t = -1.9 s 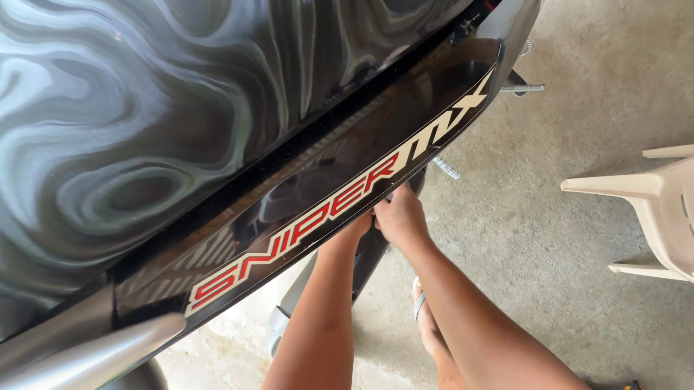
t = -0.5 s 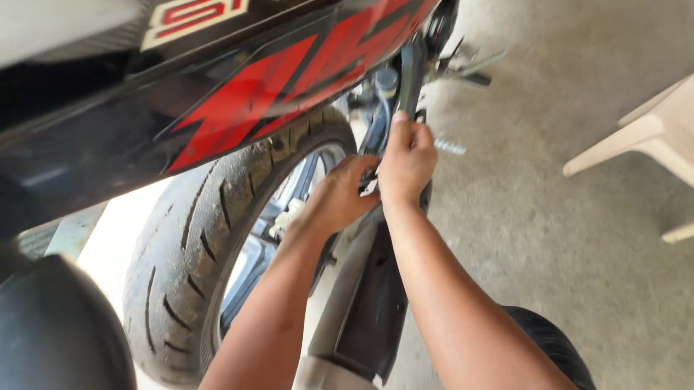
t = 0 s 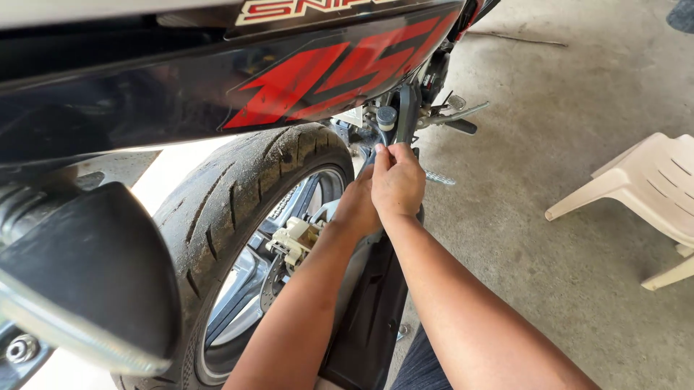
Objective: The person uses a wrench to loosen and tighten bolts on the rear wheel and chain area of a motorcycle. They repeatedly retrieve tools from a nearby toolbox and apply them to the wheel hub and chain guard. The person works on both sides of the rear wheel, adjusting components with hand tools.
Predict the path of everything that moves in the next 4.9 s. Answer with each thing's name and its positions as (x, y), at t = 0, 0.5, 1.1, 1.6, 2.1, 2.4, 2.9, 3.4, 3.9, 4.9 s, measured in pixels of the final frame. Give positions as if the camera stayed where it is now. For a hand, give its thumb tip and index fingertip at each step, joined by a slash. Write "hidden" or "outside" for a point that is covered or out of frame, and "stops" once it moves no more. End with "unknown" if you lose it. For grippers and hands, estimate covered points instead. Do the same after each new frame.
black open-end wrench: hidden hidden hidden (343, 204) (290, 195) (281, 208) (278, 169) (282, 160) (282, 151) (278, 159)
left hand: (396, 205)/(392, 176) (389, 181)/(380, 176) (390, 181)/(380, 178) (356, 214)/(355, 184) (279, 212)/(277, 200) (260, 190)/(259, 192) (262, 171)/(269, 167) (269, 154)/(256, 145) (257, 138)/(252, 138) (262, 147)/(253, 143)
right hand: (380, 148)/(385, 156) (375, 134)/(380, 156) (363, 132)/(377, 149) (323, 176)/(343, 174) (311, 180)/(316, 173) (297, 209)/(292, 203) (280, 189)/(281, 184) (295, 151)/(296, 147) (296, 157)/(296, 152) (286, 144)/(291, 145)

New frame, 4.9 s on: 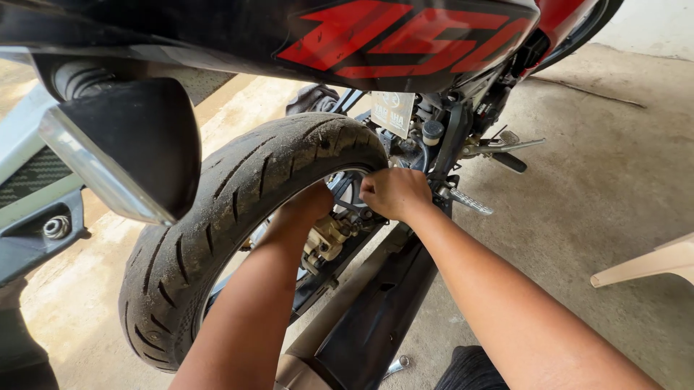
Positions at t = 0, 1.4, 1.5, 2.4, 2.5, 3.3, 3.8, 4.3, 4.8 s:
black open-end wrench: (347, 206) (357, 197) (359, 198) (376, 199) (378, 190) (393, 205) (405, 217) (667, 356) hidden
left hand: (331, 189)/(321, 183) (347, 187)/(321, 174) (350, 186)/(319, 172) (367, 187)/(340, 178) (377, 193)/(353, 184) (367, 188)/(355, 160) (401, 219)/(374, 216) outside/(636, 385) unknown
right hand: (365, 196)/(367, 196) (365, 166)/(375, 172) (366, 166)/(375, 170) (386, 159)/(396, 161) (390, 162)/(400, 163) (400, 189)/(406, 190) (442, 176)/(435, 182) (643, 346)/(600, 340) unknown

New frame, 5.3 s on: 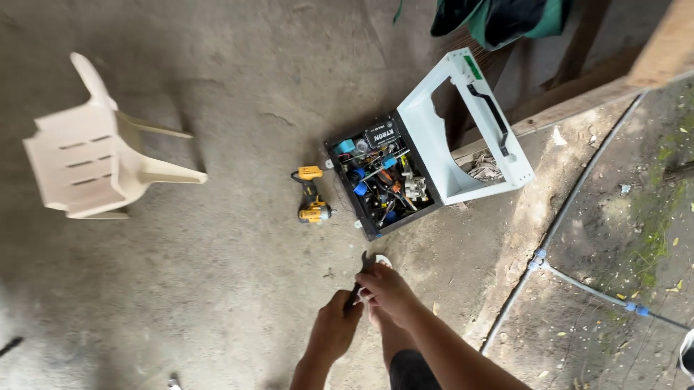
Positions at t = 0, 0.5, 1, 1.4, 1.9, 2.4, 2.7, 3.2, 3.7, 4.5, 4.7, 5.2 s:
black open-end wrench: (358, 285) (349, 210) (346, 193) (353, 209) (348, 201) (352, 184) (351, 184) (348, 190) (350, 191) (347, 183) (338, 177) (305, 137)
small dark metal socket: hidden hidden hidden hidden (372, 195) (364, 186) (364, 186) (360, 197) (363, 200) (356, 190) (351, 183) (323, 151)
left hand: (357, 303)/(353, 301) (352, 217)/(350, 220) (352, 202)/(352, 203) (358, 218)/(359, 218) (356, 209)/(357, 209) (361, 188)/(360, 187) (363, 190)/(360, 186) (359, 194)/(358, 193) (359, 196)/(360, 197) (355, 190)/(355, 188) (346, 185)/(347, 183) (313, 146)/(317, 147)
right hand: (359, 278)/(357, 276) (365, 205)/(361, 211) (368, 192)/(367, 190) (365, 195)/(363, 187) (373, 191)/(371, 194) (371, 187)/(366, 184) (372, 186)/(365, 180) (368, 206)/(365, 204) (366, 207)/(365, 205) (365, 190)/(358, 190) (358, 185)/(354, 183) (327, 155)/(326, 151)

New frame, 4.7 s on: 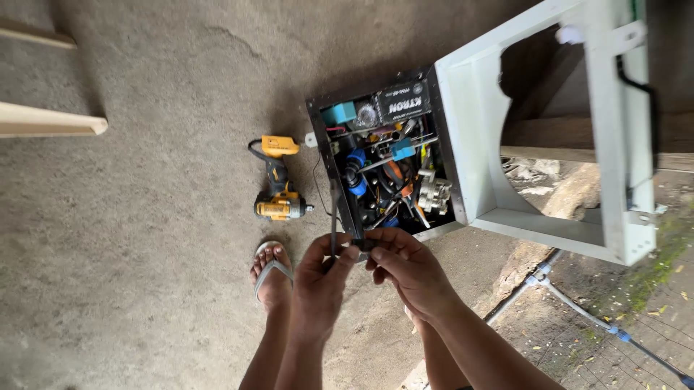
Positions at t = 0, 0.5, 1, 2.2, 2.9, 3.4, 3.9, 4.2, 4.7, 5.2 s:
black open-end wrench: (334, 223) (224, 222) hidden outside hidden hidden outside outside outside outside
small dark metal socket: (363, 245) (301, 281) hidden hidden hidden hidden hidden hidden hidden hidden
left hand: (352, 253)/(353, 242) (253, 283)/(275, 265) unknown
right hand: (378, 252)/(367, 240) (317, 301)/(312, 253) unknown

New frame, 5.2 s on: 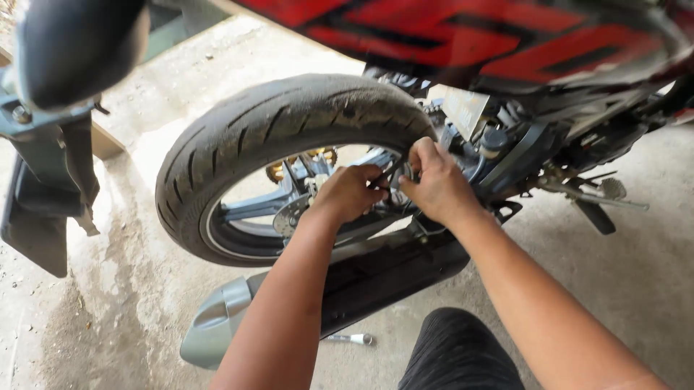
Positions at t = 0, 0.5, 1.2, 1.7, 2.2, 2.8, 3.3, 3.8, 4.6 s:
black open-end wrench: (385, 177) (413, 174) (420, 203) (402, 205) (404, 206) (397, 202) (395, 197) (399, 199) (392, 203)
left hand: (385, 196)/(383, 183) (384, 200)/(383, 176) (382, 196)/(372, 160) (383, 196)/(373, 157) (384, 195)/(371, 153) (380, 196)/(367, 154) (389, 194)/(381, 179) (388, 195)/(379, 182) (386, 195)/(375, 184)
right hand: (398, 178)/(411, 161) (432, 173)/(437, 166) (429, 217)/(429, 205) (415, 227)/(417, 204) (412, 227)/(416, 204) (405, 228)/(409, 196) (400, 222)/(402, 189) (403, 221)/(406, 191) (401, 233)/(404, 196)

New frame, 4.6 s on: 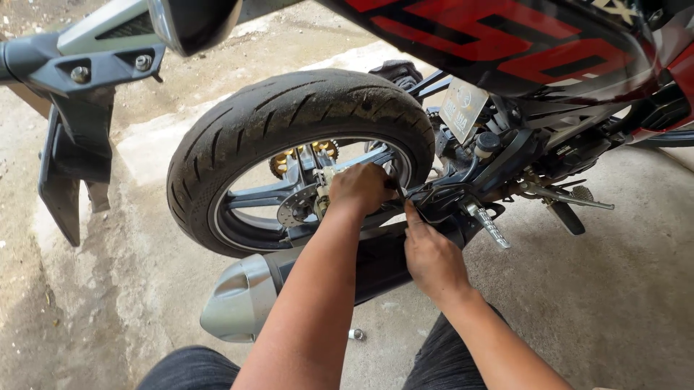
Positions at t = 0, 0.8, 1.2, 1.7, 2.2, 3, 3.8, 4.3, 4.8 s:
black open-end wrench: (404, 200) (417, 202) (408, 204) (405, 199) (445, 212) (469, 236) outside outside outside
small dark metal socket: (390, 183) (389, 182) (389, 183) (390, 183) (387, 178) (375, 189) outside hidden hidden
left hand: (396, 195)/(386, 185) (394, 193)/(384, 184) (394, 195)/(385, 186) (395, 195)/(387, 185) (397, 190)/(390, 174) (381, 188)/(380, 179) outside outside outside
right hand: (410, 228)/(416, 195) (414, 235)/(421, 201) (420, 236)/(423, 202) (411, 227)/(417, 193) (447, 248)/(454, 218) (464, 279)/(476, 250) outside outside outside

